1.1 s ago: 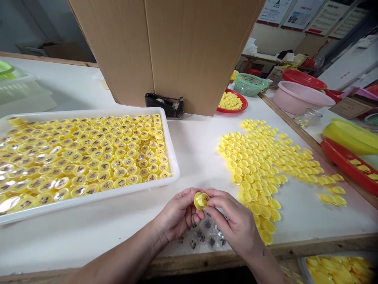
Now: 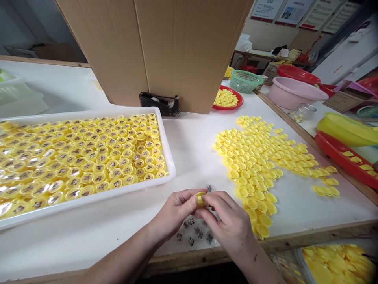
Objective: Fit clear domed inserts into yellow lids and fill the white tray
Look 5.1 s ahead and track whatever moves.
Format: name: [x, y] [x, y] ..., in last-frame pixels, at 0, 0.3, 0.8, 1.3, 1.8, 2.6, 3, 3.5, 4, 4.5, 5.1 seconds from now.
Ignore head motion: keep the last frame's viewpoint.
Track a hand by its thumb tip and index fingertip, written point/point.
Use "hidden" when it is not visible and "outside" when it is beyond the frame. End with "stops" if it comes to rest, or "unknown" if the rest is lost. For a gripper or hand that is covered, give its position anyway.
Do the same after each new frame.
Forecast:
yellow plastic lid: [200, 200] [202, 198] [201, 199] [191, 187] [141, 140] [139, 141] [141, 140] [207, 190] [211, 192] [206, 194] [203, 197]
clear domed insert: [203, 201] [203, 203] [200, 203] hidden hidden hidden hidden hidden [212, 198] [207, 199] [205, 201]
left hand: [201, 198]/[207, 195] [206, 203]/[204, 201] [203, 202]/[203, 199] [190, 186]/[192, 183] [143, 144]/[147, 139] [140, 145]/[143, 139] [142, 145]/[143, 142] [208, 195]/[206, 190] [214, 209]/[214, 190] [210, 204]/[211, 191] [207, 206]/[204, 200]
right hand: [206, 205]/[201, 200] [208, 207]/[209, 193] [204, 207]/[202, 202] [204, 193]/[199, 187] [214, 196]/[210, 189] [217, 196]/[213, 189] [218, 197]/[213, 190] [207, 189]/[204, 182] [216, 200]/[216, 188] [211, 200]/[211, 190] [209, 198]/[207, 194]

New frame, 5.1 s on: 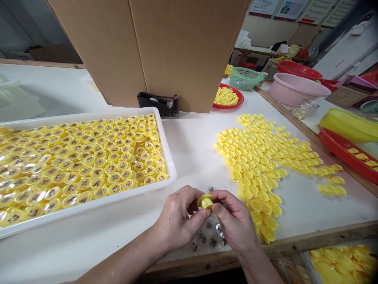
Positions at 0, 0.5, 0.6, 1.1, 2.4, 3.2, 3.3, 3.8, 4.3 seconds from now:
yellow plastic lid: [206, 202] [210, 203] [210, 202] [209, 204] [197, 186] [198, 186] [199, 187] [198, 186] [207, 197]
clear domed insert: [208, 207] [217, 205] [217, 204] [215, 207] [203, 171] stops
clear domed insert: hidden hidden hidden hidden hidden hidden hidden [210, 192] [219, 199]
left hand: [209, 212]/[207, 204] [211, 214]/[217, 193] [210, 210]/[216, 195] [212, 219]/[215, 195] [196, 188]/[203, 181] [196, 188]/[201, 181] [196, 189]/[202, 181] [195, 189]/[201, 180] [205, 200]/[210, 188]
right hand: [212, 203]/[209, 198] [221, 196]/[218, 198] [218, 196]/[217, 199] [217, 211]/[211, 197] [211, 184]/[209, 179] [219, 192]/[210, 187] [215, 197]/[205, 190] [212, 196]/[207, 190] [224, 206]/[218, 191]

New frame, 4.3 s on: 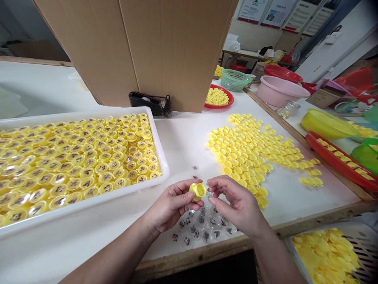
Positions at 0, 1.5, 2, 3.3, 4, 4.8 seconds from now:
yellow plastic lid: [198, 191] [201, 195] [197, 195] [133, 145] hidden hidden
clear domed insert: [210, 192] [205, 196] [201, 197] hidden hidden hidden
left hand: [196, 193]/[201, 182] [203, 202]/[205, 183] [206, 204]/[205, 189] [136, 148]/[140, 141] [131, 147]/[131, 136] [157, 162]/[157, 152]
right hand: [214, 198]/[209, 184] [206, 199]/[201, 189] [205, 200]/[199, 190] [209, 183]/[206, 177] [237, 193]/[235, 187] [260, 215]/[240, 208]

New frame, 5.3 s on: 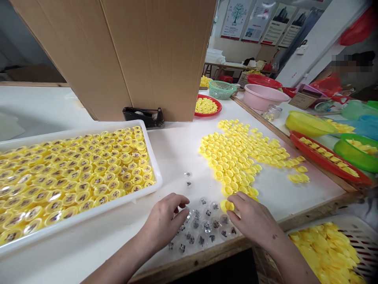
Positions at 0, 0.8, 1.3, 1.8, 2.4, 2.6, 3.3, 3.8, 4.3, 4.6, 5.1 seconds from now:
yellow plastic lid: [227, 206] [175, 192] [180, 196] [179, 200] [178, 196] [179, 197] [181, 200] [183, 208] [130, 152] [134, 150] hidden
clear domed insert: [188, 184] [189, 182] [187, 191] [184, 199] [183, 198] [183, 201] [182, 205] hidden hidden hidden hidden
left hand: [187, 208]/[190, 206] [170, 187]/[178, 185] [175, 190]/[183, 188] [177, 193]/[183, 195] [179, 199]/[185, 189] [182, 201]/[186, 193] [183, 207]/[186, 200] [188, 215]/[194, 198] [136, 154]/[136, 149] [140, 154]/[138, 149] [137, 153]/[134, 147]
right hand: [233, 208]/[228, 204] [187, 175]/[187, 174] [190, 198]/[187, 193] [186, 205]/[179, 196] [185, 201]/[177, 194] [187, 203]/[181, 195] [187, 205]/[184, 202] [185, 201]/[184, 201] [198, 192]/[196, 187] [196, 191]/[194, 186] [195, 191]/[193, 186]

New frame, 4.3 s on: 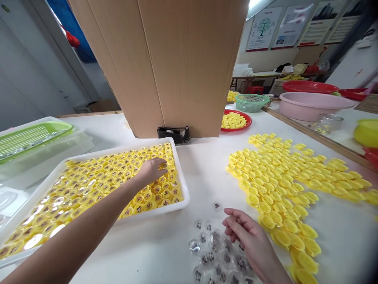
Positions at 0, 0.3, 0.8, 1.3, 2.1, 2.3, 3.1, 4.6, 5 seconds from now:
clear domed insert: [217, 205] [217, 205] [217, 205] [217, 205] [217, 205] [217, 205] [224, 206] [211, 227] [212, 238]
yellow plastic lid: hidden hidden hidden hidden [220, 232] [203, 222] [205, 219] [205, 225] [210, 233]
left hand: [166, 169]/[167, 164] [169, 169]/[168, 164] [166, 168]/[165, 162] [166, 168]/[161, 158] [215, 224]/[220, 221] [202, 214]/[205, 212] [202, 215]/[206, 210] [211, 223]/[217, 227] [216, 237]/[216, 230]
right hand: [229, 218]/[225, 211] [226, 216]/[223, 210] [225, 216]/[222, 210] [297, 227]/[296, 227] [224, 238]/[229, 235] [224, 217]/[224, 216] [222, 209]/[219, 204] [212, 230]/[204, 221] [223, 234]/[218, 224]

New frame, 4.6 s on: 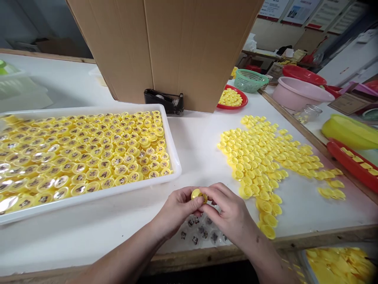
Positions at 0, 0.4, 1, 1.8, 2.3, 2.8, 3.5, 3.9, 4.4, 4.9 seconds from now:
clear domed insert: [203, 198] [205, 209] hidden hidden hidden hidden hidden hidden hidden hidden
yellow plastic lid: [198, 196] [204, 204] [142, 146] [140, 142] hidden hidden hidden hidden hidden hidden
yellow plastic lid: hidden hidden hidden hidden [265, 202] [225, 196] [196, 187] [197, 188] [198, 194] [199, 198]
clear domed insert: hidden hidden hidden hidden hidden hidden [218, 197] [217, 193] [201, 191] [205, 198]
left hand: [205, 196]/[209, 198] [210, 208]/[208, 201] [147, 151]/[147, 147] [142, 145]/[146, 142] [178, 173]/[181, 162] [210, 194]/[211, 190] [194, 186]/[198, 179] [194, 187]/[199, 182] [196, 186]/[198, 189] [200, 190]/[203, 196]
right hand: [204, 201]/[198, 194] [213, 204]/[209, 195] [222, 195]/[218, 188] [222, 197]/[219, 191] [265, 203]/[259, 196] [230, 199]/[230, 194] [222, 195]/[220, 199] [222, 194]/[214, 190] [202, 189]/[200, 186] [208, 202]/[201, 193]

